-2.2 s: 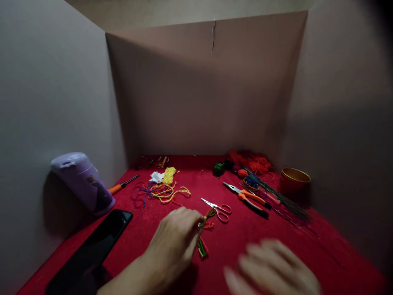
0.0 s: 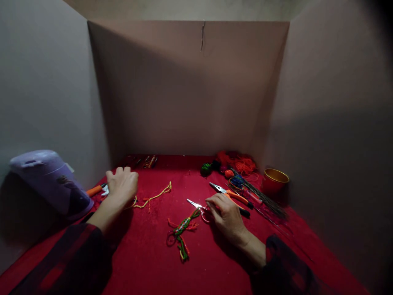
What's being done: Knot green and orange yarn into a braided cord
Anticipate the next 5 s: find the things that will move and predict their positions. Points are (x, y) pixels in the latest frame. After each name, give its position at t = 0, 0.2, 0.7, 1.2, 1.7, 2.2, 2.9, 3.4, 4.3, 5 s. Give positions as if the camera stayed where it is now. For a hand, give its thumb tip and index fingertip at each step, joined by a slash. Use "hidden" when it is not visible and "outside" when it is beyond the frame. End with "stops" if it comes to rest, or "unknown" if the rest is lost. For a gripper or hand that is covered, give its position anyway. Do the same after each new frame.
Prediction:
green and orange braided yarn cord: (182, 227) (182, 227) (187, 220) (186, 212) (188, 216) stops
white cloth scrap: (105, 190) (113, 188) stops
tangle of loose yellow, red and blue yarn: (136, 202) (125, 201) stops
left hand: (136, 180)/(137, 183) (172, 202)/(173, 204) (187, 219)/(186, 220) (191, 208)/(185, 214) (194, 214)/(188, 222) (193, 212)/(184, 221) (190, 211)/(187, 224) (193, 214)/(188, 227) (191, 219)/(186, 222) (191, 218)/(188, 223)
right hand: (210, 204)/(206, 206) (209, 212)/(206, 213) (205, 212)/(201, 213) (194, 211)/(189, 211) (194, 214)/(191, 217) (196, 214)/(194, 216) (196, 217)/(195, 220) stops

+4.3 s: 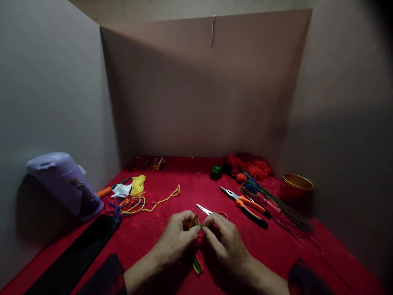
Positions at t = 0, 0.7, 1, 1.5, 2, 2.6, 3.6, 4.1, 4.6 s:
green and orange braided yarn cord: (197, 227) (198, 227) (198, 226) (198, 227) (198, 226) (199, 226) (199, 231) (198, 231) (202, 238)
left hand: (202, 227)/(196, 231) (203, 227)/(198, 232) (203, 225)/(198, 231) (204, 226)/(199, 233) (204, 225)/(199, 233) (203, 226)/(199, 232) (206, 227)/(201, 230) (205, 224)/(204, 225) (201, 229)/(204, 233)

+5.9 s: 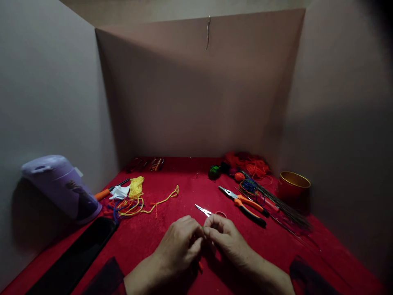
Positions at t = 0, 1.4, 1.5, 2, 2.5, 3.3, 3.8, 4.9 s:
left hand: (198, 234)/(200, 239) (197, 227)/(198, 232) (197, 226)/(198, 230) (198, 229)/(200, 234) (201, 231)/(200, 238) (201, 227)/(201, 233) (198, 221)/(198, 224) (201, 227)/(200, 231)

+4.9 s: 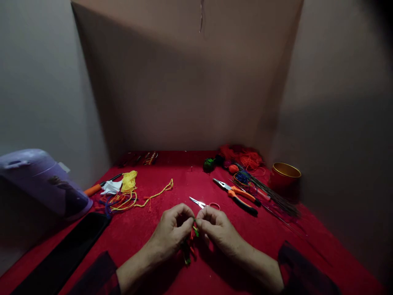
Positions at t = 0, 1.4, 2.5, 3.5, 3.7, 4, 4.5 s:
green and orange braided yarn cord: (193, 233) (192, 229) (190, 231) (194, 222) (193, 221) (194, 220) (195, 224)
left hand: (194, 218)/(193, 223) (192, 216)/(192, 222) (197, 218)/(193, 224) (197, 227)/(199, 232) (198, 222)/(192, 233) (200, 220)/(193, 234) (196, 211)/(197, 203)
right hand: (195, 220)/(200, 225) (196, 218)/(201, 224) (200, 219)/(196, 221) (203, 214)/(201, 221) (203, 216)/(200, 222) (203, 214)/(199, 218) (193, 224)/(189, 220)

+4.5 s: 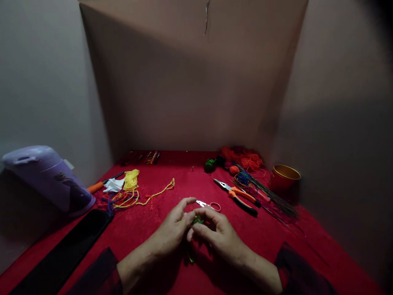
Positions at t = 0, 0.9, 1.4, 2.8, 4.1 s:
green and orange braided yarn cord: (196, 222) (195, 217) (195, 224) (190, 217) (189, 216)
small red-handled scissors: (206, 205) (206, 205) (206, 205) (207, 205) (202, 229)
left hand: (199, 209)/(199, 202) (200, 216)/(192, 227) (198, 222)/(196, 236) (196, 211)/(189, 220) (195, 213)/(190, 220)
right hand: (195, 222)/(191, 218) (199, 216)/(198, 212) (197, 220)/(198, 217) (217, 208)/(214, 209) (204, 242)/(208, 230)

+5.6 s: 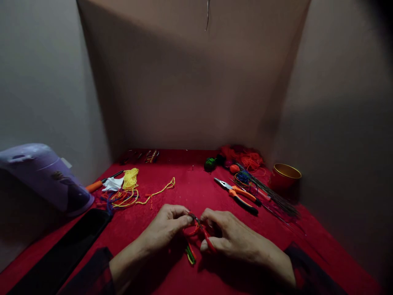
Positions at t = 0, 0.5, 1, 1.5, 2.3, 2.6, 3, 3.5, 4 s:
green and orange braided yarn cord: (192, 220) (191, 220) (172, 211) (190, 208) (195, 213) (194, 218) (199, 222) (200, 217) (201, 218)
small red-handled scissors: (204, 232) (204, 234) (214, 204) (208, 203) stops
left hand: (196, 218)/(188, 227) (196, 218)/(188, 229) (183, 196)/(182, 203) (182, 202)/(179, 199) (195, 210)/(198, 216) (196, 207)/(192, 219) (202, 217)/(199, 227) (203, 215)/(202, 218) (203, 218)/(203, 223)
right hand: (205, 245)/(209, 235) (205, 247)/(206, 235) (223, 208)/(218, 214) (188, 221)/(189, 216) (200, 207)/(200, 211) (204, 203)/(205, 205) (207, 205)/(207, 207) (203, 215)/(208, 216) (205, 212)/(209, 219)

